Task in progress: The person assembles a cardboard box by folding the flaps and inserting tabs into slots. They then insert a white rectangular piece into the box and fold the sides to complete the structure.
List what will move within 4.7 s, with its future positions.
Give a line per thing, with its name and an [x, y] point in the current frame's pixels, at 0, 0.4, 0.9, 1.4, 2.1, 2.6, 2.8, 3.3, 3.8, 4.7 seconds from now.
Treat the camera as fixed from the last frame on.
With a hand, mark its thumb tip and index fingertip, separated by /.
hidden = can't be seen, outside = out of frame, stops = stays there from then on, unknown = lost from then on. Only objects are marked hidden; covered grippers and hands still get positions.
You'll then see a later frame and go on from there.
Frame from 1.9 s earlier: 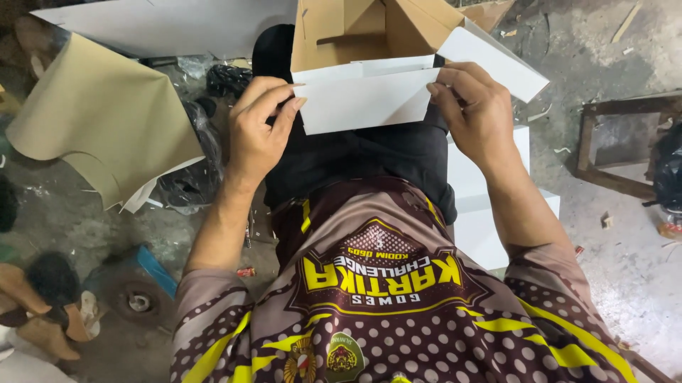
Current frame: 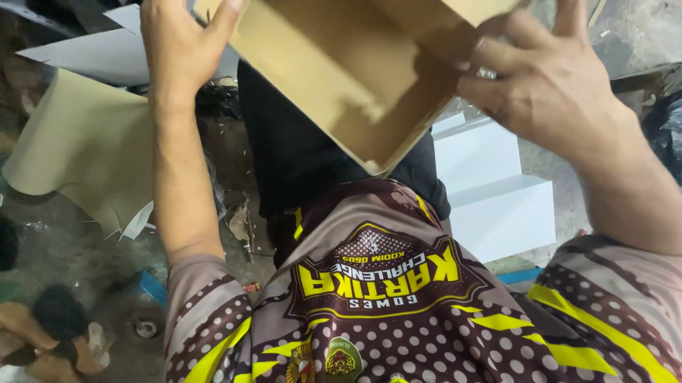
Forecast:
white cardboard box with brown interior: [346, 69] [346, 67] [336, 81] [333, 74] [335, 72] [335, 68] [340, 70] [333, 79] [338, 60] [324, 71]
right hand: [459, 77]/[461, 78] [456, 42]/[441, 20] [429, 111]/[439, 108] [425, 95]/[435, 104] [420, 28]/[417, 32] [423, 28]/[420, 30] [423, 32]/[423, 29] [372, 75]/[381, 53] [284, 134]/[282, 130] [367, 58]/[374, 68]

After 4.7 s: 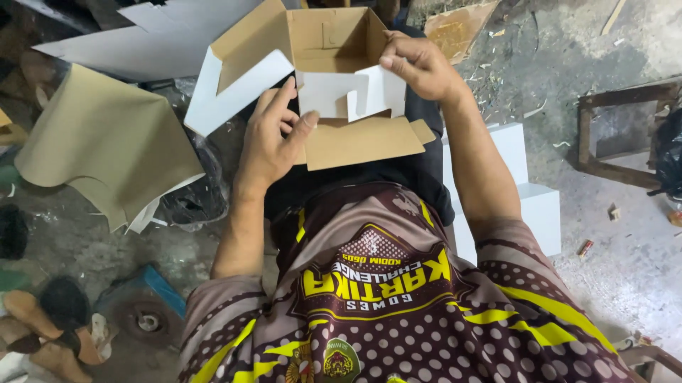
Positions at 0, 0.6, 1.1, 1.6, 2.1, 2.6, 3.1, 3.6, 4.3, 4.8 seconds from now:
white cardboard box with brown interior: [339, 70] [349, 58] [344, 53] [343, 51] [332, 50] [334, 52] [333, 53] [331, 51] [331, 53] [338, 49]
left hand: [312, 115]/[293, 76] [358, 65]/[355, 39] [351, 48]/[350, 48] [353, 46]/[353, 43] [271, 86]/[272, 81] [288, 97]/[284, 84] [289, 112]/[287, 101] [283, 100]/[277, 83] [288, 87]/[279, 91] [294, 76]/[285, 58]
right hand: [382, 58]/[389, 69] [445, 114]/[419, 84] [407, 85]/[418, 86] [406, 55]/[413, 49] [391, 63]/[397, 50] [396, 68]/[400, 56] [401, 77]/[401, 66] [402, 71]/[404, 65] [398, 52]/[406, 48] [398, 43]/[392, 28]

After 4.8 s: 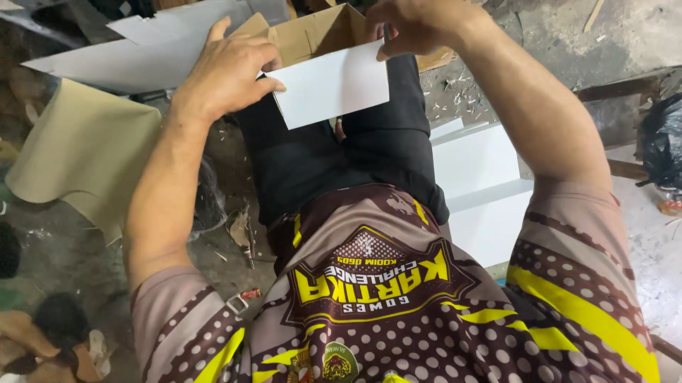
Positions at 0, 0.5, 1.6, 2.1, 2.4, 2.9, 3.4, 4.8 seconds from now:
white cardboard box with brown interior: [322, 64] [320, 65] [334, 81] [336, 75] [335, 75] [335, 78] stops
left hand: [280, 91]/[270, 74] [289, 112]/[273, 94] [266, 111]/[258, 100] [263, 142]/[265, 147] [258, 141]/[262, 148] [265, 135]/[263, 137] [263, 84]/[249, 42] [228, 17]/[239, 45]
right hand: [380, 55]/[373, 42] [374, 88]/[372, 72] [316, 147]/[322, 149] [301, 149]/[303, 145] [266, 143]/[269, 144] [280, 160]/[279, 156] [272, 54]/[282, 65] unknown

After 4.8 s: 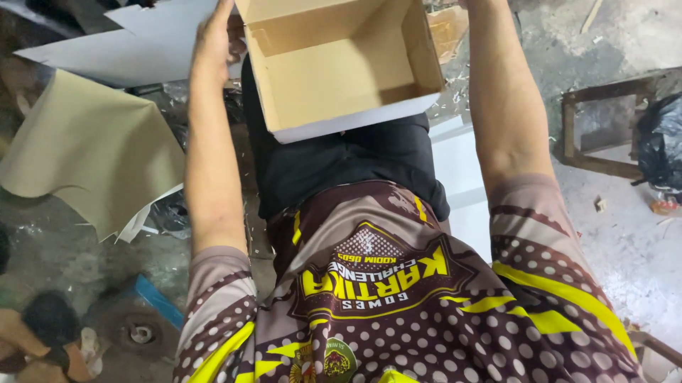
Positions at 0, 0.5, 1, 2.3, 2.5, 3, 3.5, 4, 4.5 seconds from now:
white cardboard box with brown interior: [341, 64] [336, 59] [343, 69] [336, 64] [331, 58] [327, 42] [320, 30] [322, 25] [377, 49]
left hand: outside/[238, 25] [238, 38]/[238, 26] [239, 50]/[239, 23] [264, 117]/[252, 90] [237, 88]/[243, 82] [254, 62]/[254, 35] [227, 42]/[240, 13] outside/[248, 17] [362, 116]/[310, 76]

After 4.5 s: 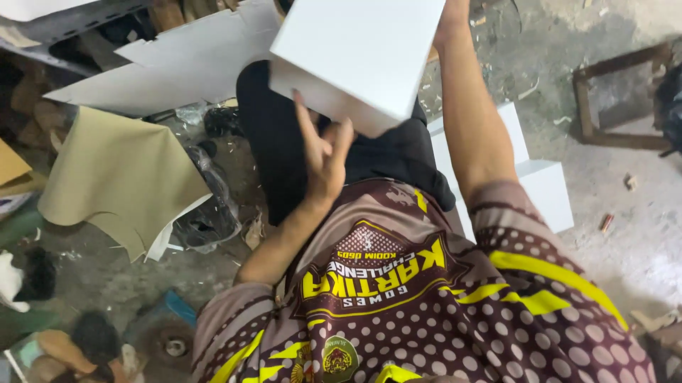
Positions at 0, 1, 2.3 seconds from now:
white cardboard box with brown interior: [357, 55] [273, 80] [475, 127]
left hand: [347, 122]/[295, 89] [173, 22]/[194, 21] [390, 122]/[392, 106]
right hand: [440, 19]/[431, 1] [325, 202]/[319, 162] [534, 117]/[536, 111]

